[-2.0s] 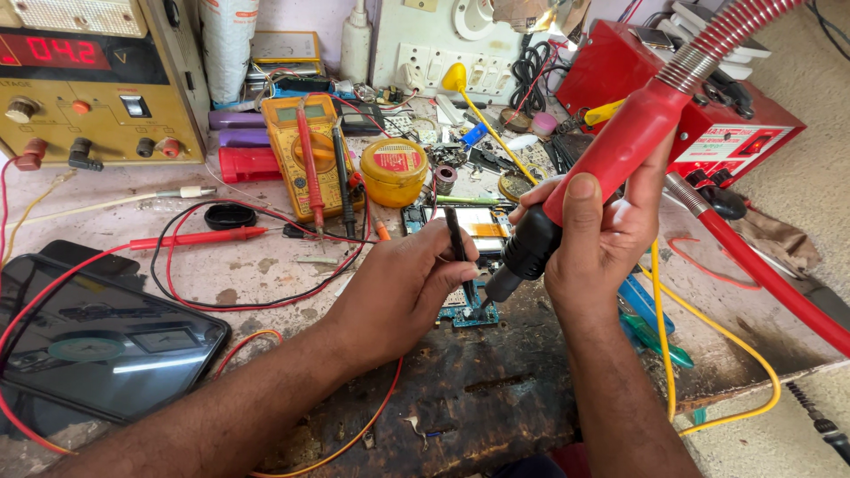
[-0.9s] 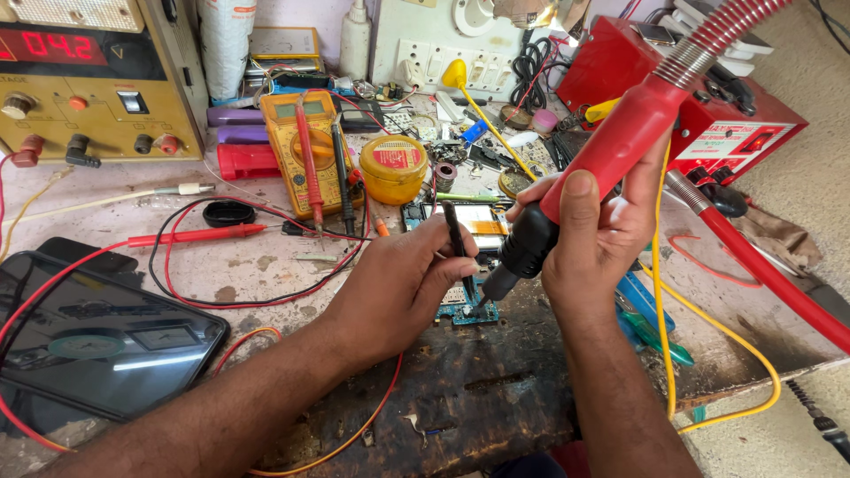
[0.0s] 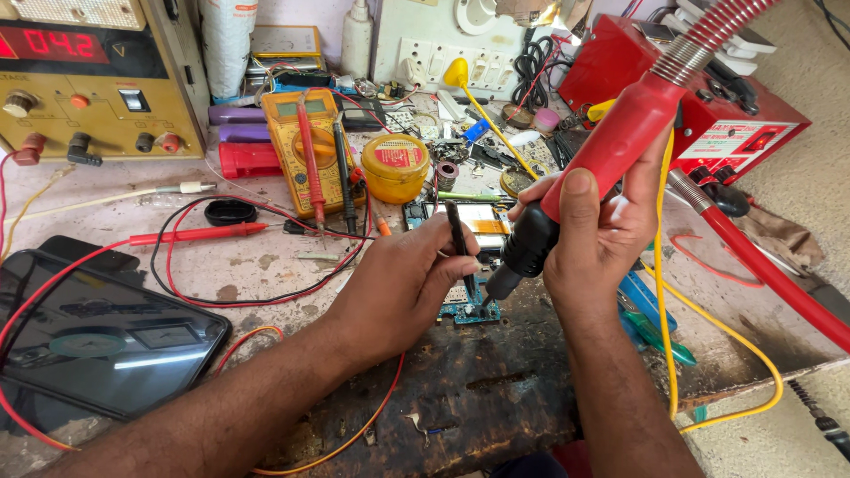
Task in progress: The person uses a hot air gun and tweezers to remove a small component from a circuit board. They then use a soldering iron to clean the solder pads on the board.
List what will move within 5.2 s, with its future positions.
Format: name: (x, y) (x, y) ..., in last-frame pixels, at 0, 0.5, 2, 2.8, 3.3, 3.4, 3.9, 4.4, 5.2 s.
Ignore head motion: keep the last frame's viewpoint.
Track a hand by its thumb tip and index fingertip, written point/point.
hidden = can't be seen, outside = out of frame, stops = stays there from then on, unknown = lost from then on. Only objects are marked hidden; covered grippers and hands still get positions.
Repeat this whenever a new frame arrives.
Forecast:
right hand: (577, 172)/(656, 118) (575, 172)/(652, 119) (579, 171)/(659, 118) (573, 174)/(652, 122) (575, 176)/(649, 122) (573, 177)/(647, 122) (576, 175)/(648, 121) (577, 178)/(641, 122) (574, 180)/(639, 122)

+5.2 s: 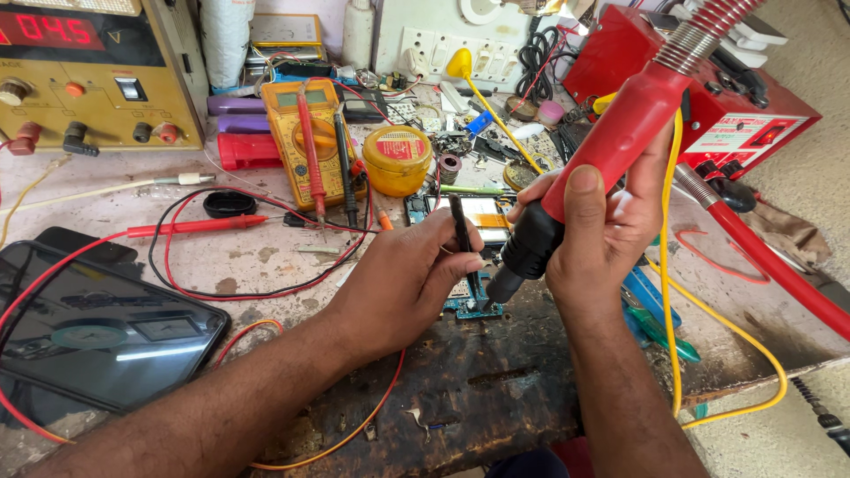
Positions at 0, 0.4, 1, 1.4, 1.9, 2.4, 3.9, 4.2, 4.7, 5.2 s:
right hand: (583, 173)/(650, 114) (583, 173)/(650, 114) (582, 171)/(651, 112) (583, 170)/(655, 112) (589, 165)/(670, 112) (587, 167)/(666, 113) (588, 165)/(668, 114) (592, 163)/(675, 113) (591, 169)/(668, 111) (583, 172)/(655, 113)

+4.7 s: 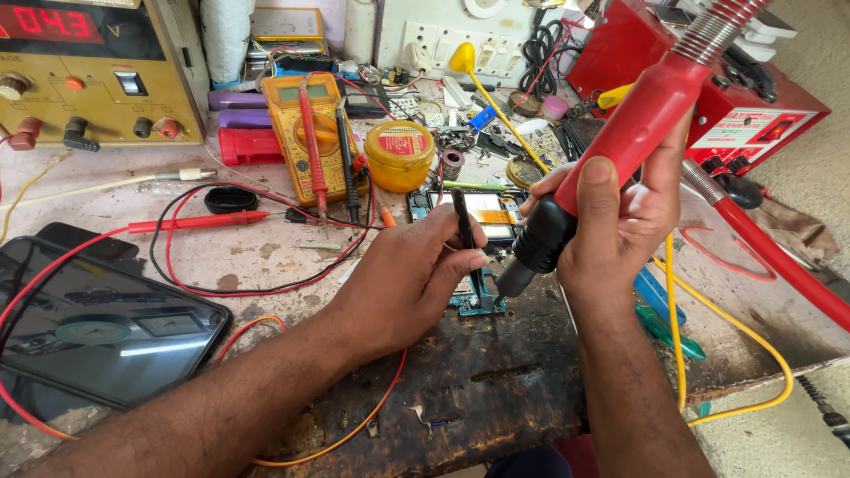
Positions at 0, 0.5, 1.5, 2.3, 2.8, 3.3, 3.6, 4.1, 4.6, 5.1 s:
right hand: (596, 164)/(674, 106) (588, 167)/(661, 108) (592, 165)/(659, 106) (594, 163)/(669, 106) (595, 162)/(679, 108) (596, 161)/(680, 109) (598, 160)/(681, 107) (597, 160)/(675, 102) (590, 165)/(658, 104) (581, 168)/(651, 108)

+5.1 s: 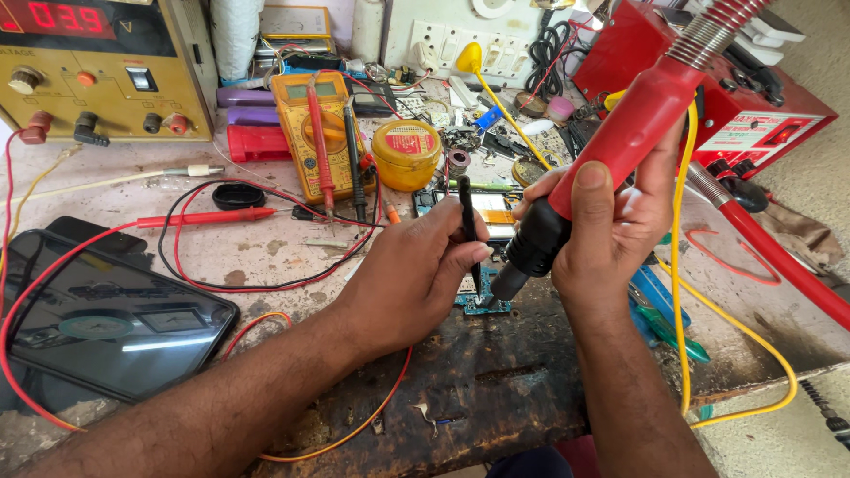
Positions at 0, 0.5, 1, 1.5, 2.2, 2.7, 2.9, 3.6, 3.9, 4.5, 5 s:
red hot air gun: (618, 141) (626, 136) (630, 134) stops
right hand: (590, 168)/(660, 109) (597, 165)/(672, 108) (599, 159)/(680, 108) (598, 160)/(679, 109) (601, 155)/(685, 108) (600, 155)/(684, 107) (600, 153)/(689, 107) (599, 155)/(687, 106) (600, 152)/(693, 108) (601, 153)/(687, 108) (602, 154)/(684, 107)

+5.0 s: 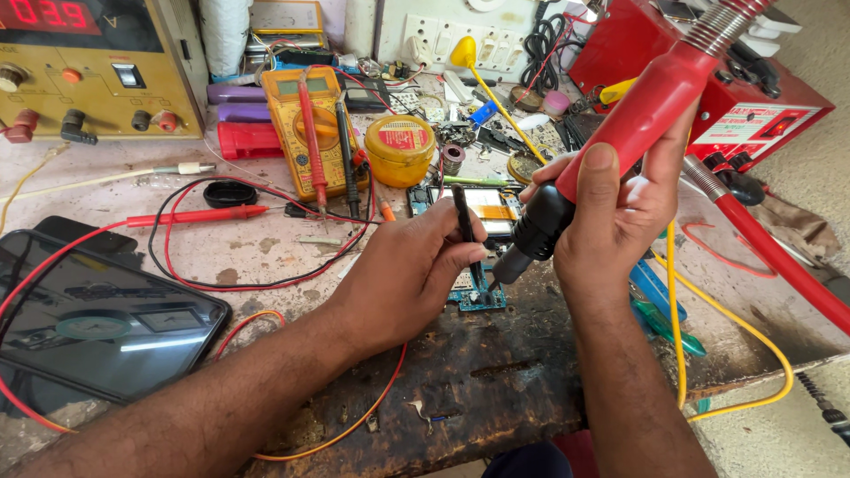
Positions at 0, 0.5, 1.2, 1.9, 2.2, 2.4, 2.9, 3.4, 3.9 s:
right hand: (598, 149)/(681, 101) (602, 149)/(684, 98) (590, 157)/(669, 97) (592, 158)/(666, 100) (584, 159)/(661, 101) (588, 161)/(663, 104) (595, 154)/(671, 97) (596, 156)/(672, 99) (594, 151)/(676, 102)

